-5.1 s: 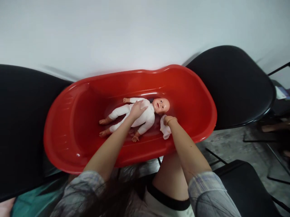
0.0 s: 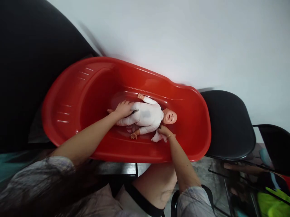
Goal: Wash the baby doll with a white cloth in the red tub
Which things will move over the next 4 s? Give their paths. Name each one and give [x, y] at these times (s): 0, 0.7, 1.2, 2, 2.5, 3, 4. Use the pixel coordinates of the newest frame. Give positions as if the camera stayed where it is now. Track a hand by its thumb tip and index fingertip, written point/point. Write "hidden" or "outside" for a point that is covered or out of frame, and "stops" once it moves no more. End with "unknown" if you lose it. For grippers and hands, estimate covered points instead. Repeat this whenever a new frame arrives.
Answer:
white cloth: [159, 137] [160, 134] [161, 125] [159, 118] [161, 113] [160, 118] [158, 129]
right hand: [158, 131]/[155, 126] [159, 129]/[162, 129] [159, 123]/[158, 119] [160, 121]/[159, 114] [161, 116]/[161, 109] unknown

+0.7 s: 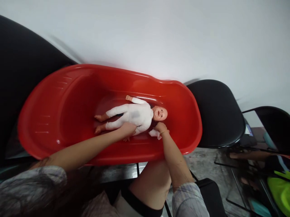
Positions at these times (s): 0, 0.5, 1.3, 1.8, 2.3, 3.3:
white cloth: [155, 133] [153, 124] [150, 117] [151, 112] [151, 117] [150, 128]
right hand: [152, 128]/[156, 128] [149, 122]/[149, 118] [150, 120]/[149, 113] [150, 114]/[151, 108] unknown

